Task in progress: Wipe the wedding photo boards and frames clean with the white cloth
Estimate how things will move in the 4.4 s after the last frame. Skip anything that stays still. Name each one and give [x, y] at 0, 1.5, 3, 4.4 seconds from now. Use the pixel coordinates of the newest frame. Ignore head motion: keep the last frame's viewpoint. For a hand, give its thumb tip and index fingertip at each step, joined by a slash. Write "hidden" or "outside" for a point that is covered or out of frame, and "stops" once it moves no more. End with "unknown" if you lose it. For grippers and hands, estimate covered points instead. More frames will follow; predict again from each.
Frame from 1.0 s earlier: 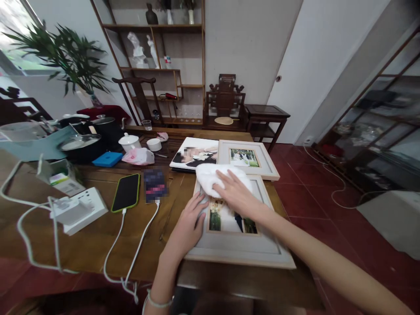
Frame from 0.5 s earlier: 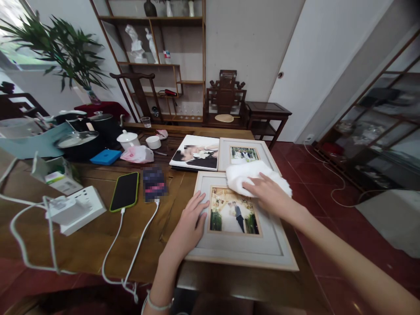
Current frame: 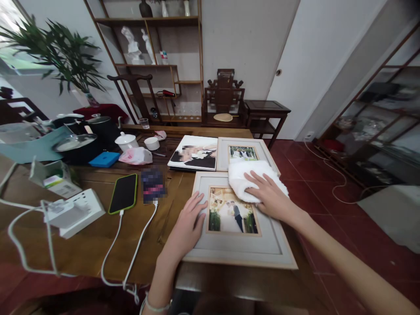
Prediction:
white cloth: [256, 181] [271, 231] [256, 182] [247, 207]
left hand: [204, 214]/[210, 205] [205, 213]/[210, 198] stops
right hand: [263, 198]/[245, 191] [279, 263]/[252, 254] [251, 200]/[239, 190] [240, 234]/[226, 225]

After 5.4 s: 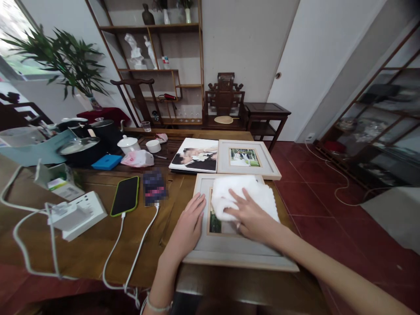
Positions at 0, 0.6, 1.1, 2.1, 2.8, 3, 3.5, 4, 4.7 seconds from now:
white cloth: [243, 199] [253, 205] [241, 210] [228, 218] [274, 226] [276, 200] [219, 182] [277, 182] [278, 213]
left hand: [203, 214]/[210, 200] [201, 214]/[211, 199] [201, 214]/[210, 200] [196, 210]/[199, 192] [209, 215]/[213, 201] [208, 215]/[213, 202] [213, 218]/[218, 205] stops
right hand: [238, 221]/[224, 214] [249, 222]/[233, 213] [235, 236]/[218, 229] [216, 254]/[205, 244] [280, 254]/[260, 246] [274, 201]/[270, 197] [221, 195]/[206, 195] [283, 194]/[261, 190] [282, 240]/[256, 228]

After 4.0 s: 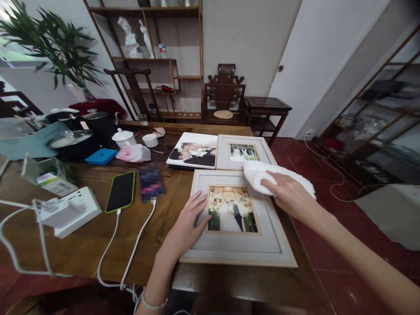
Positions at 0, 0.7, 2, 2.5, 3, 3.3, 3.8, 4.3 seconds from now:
white cloth: [277, 179] [277, 211] [282, 237] [264, 185] [271, 250] [237, 240] [282, 233] [254, 182]
right hand: [282, 191]/[260, 188] [281, 238]/[254, 225] [296, 275]/[263, 256] [267, 205]/[248, 195] [276, 295]/[248, 277] [228, 283]/[211, 265] [294, 266]/[260, 250] [250, 197]/[236, 190]

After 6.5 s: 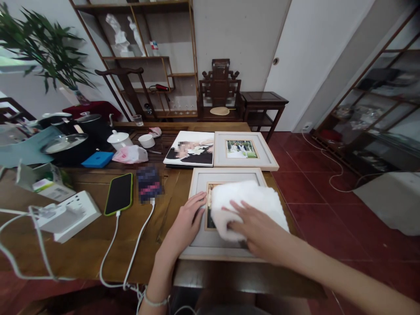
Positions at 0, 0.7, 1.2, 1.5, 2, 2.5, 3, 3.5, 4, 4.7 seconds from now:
white cloth: [247, 208] [246, 225] [237, 174] [223, 179] [227, 185] [233, 230] [281, 207] [219, 171] [282, 159] [265, 247]
left hand: [204, 209]/[210, 202] [204, 209]/[212, 202] [200, 205]/[203, 188] [194, 205]/[198, 192] [202, 206]/[201, 186] [205, 207]/[206, 192] [207, 213]/[210, 198] [207, 212]/[211, 199] [207, 212]/[211, 199] [206, 209]/[209, 197]
right hand: [252, 235]/[227, 225] [236, 259]/[221, 248] [230, 191]/[217, 184] [213, 200]/[203, 196] [219, 209]/[207, 203] [219, 266]/[210, 260] [283, 205]/[269, 207] [220, 182]/[207, 183] [283, 177]/[266, 174] [262, 292]/[239, 271]

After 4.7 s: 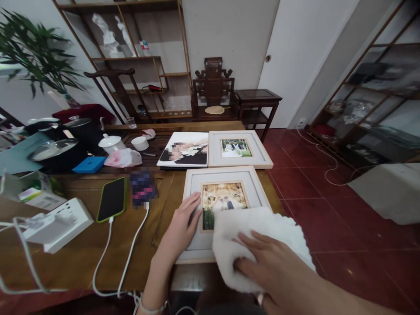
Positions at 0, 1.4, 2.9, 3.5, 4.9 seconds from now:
white cloth: [259, 247] [246, 173] [238, 215] [237, 183] [235, 202]
right hand: [257, 292]/[234, 273] [236, 184]/[228, 177] [231, 249]/[215, 242] [231, 203]/[218, 196] [228, 228]/[212, 224]

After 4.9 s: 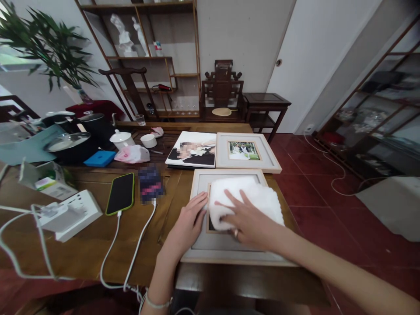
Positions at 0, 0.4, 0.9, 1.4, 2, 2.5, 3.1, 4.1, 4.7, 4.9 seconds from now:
white cloth: [244, 204] [252, 230] [229, 204] [262, 234] [221, 181] [272, 174] [269, 192] [269, 195] [265, 211] [256, 178]
left hand: [206, 211]/[213, 199] [207, 210]/[213, 199] [193, 203]/[198, 187] [204, 209]/[209, 196] [210, 215]/[216, 206] [209, 215]/[215, 206] [208, 214]/[214, 207] [209, 214]/[216, 207] [209, 213]/[215, 202] [210, 213]/[215, 202]
right hand: [237, 230]/[220, 224] [244, 255]/[225, 246] [213, 231]/[203, 221] [245, 270]/[234, 259] [220, 199]/[206, 196] [272, 186]/[254, 181] [272, 213]/[253, 207] [269, 218]/[250, 209] [263, 236]/[241, 222] [249, 194]/[237, 186]

